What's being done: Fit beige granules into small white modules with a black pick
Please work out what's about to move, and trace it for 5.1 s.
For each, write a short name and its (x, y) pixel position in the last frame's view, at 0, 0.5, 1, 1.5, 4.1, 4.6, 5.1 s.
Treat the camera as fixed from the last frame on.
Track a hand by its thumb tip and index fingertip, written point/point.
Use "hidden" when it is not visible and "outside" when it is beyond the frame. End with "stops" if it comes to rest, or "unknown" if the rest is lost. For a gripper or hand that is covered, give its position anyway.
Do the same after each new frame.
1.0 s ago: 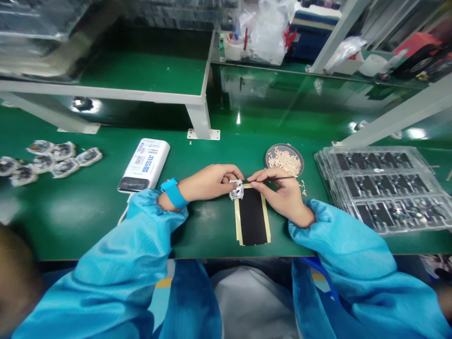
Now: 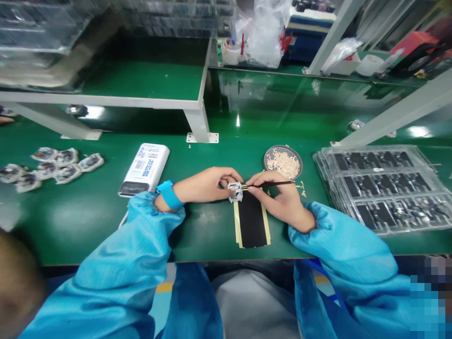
black tweezer-like pick: (269, 185) (269, 180) (267, 180) (272, 181) (425, 184) (279, 160) (266, 177)
small white module: (235, 192) (235, 192) (237, 194) (242, 192) (240, 182) (233, 178) (240, 178)
small dark circuit board: hidden hidden hidden hidden (380, 187) (254, 161) (246, 177)
left hand: (236, 194)/(243, 184) (235, 196)/(244, 185) (237, 197)/(246, 186) (242, 196)/(250, 181) (249, 171)/(244, 177) (243, 166)/(237, 174) (238, 176)/(247, 163)
right hand: (252, 191)/(255, 186) (252, 191)/(253, 187) (251, 189)/(253, 182) (254, 190)/(257, 183) (363, 189)/(372, 186) (261, 162)/(259, 166) (251, 179)/(253, 187)

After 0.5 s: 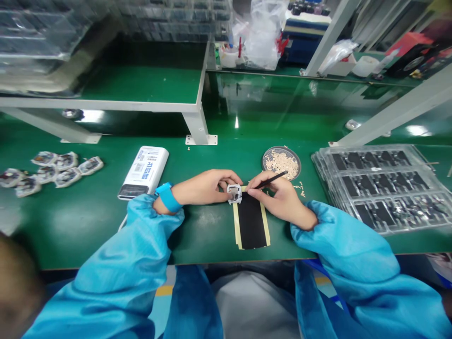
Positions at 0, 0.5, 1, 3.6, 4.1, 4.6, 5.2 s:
black tweezer-like pick: (267, 181) (265, 181) (270, 182) (421, 183) (277, 161) (264, 178) (271, 172)
small white module: (234, 193) (236, 196) (241, 194) (237, 184) (233, 180) (243, 177) (247, 174)
small dark circuit board: hidden hidden hidden (377, 187) (252, 163) (244, 179) (246, 176)
left hand: (233, 197)/(242, 186) (236, 198)/(245, 187) (241, 197)/(249, 182) (247, 173)/(242, 178) (242, 167)/(236, 176) (236, 177)/(245, 164) (243, 187)/(247, 164)
right hand: (251, 193)/(252, 188) (249, 190)/(251, 183) (252, 191)/(255, 184) (361, 188)/(369, 185) (259, 163)/(257, 167) (250, 181)/(252, 188) (253, 176)/(256, 182)

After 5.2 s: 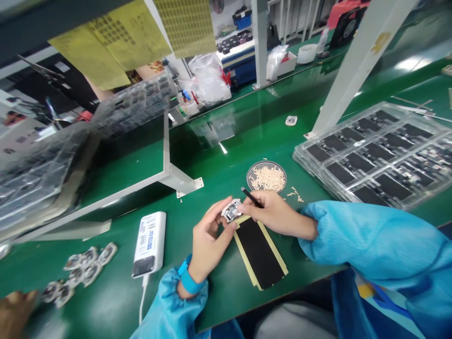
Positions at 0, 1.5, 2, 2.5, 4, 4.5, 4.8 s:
black tweezer-like pick: (252, 198) (245, 196) (248, 197) (246, 202) (249, 183) (256, 187) (248, 195)
small white module: (232, 210) (234, 208) (236, 209) (233, 210) (236, 209) (231, 206) (227, 195)
small dark circuit board: (232, 212) hidden hidden hidden (236, 209) (231, 207) (230, 195)
left hand: (234, 224)/(229, 199) (237, 216)/(235, 203) (237, 213)/(237, 202) (234, 214)/(235, 202) (235, 212)/(234, 202) (231, 208)/(226, 196) (226, 187)/(221, 180)
right hand: (236, 212)/(244, 213) (228, 212)/(237, 209) (238, 207)/(235, 201) (242, 211)/(239, 207) (248, 189)/(247, 188) (250, 190)/(249, 188) (246, 198)/(242, 195)

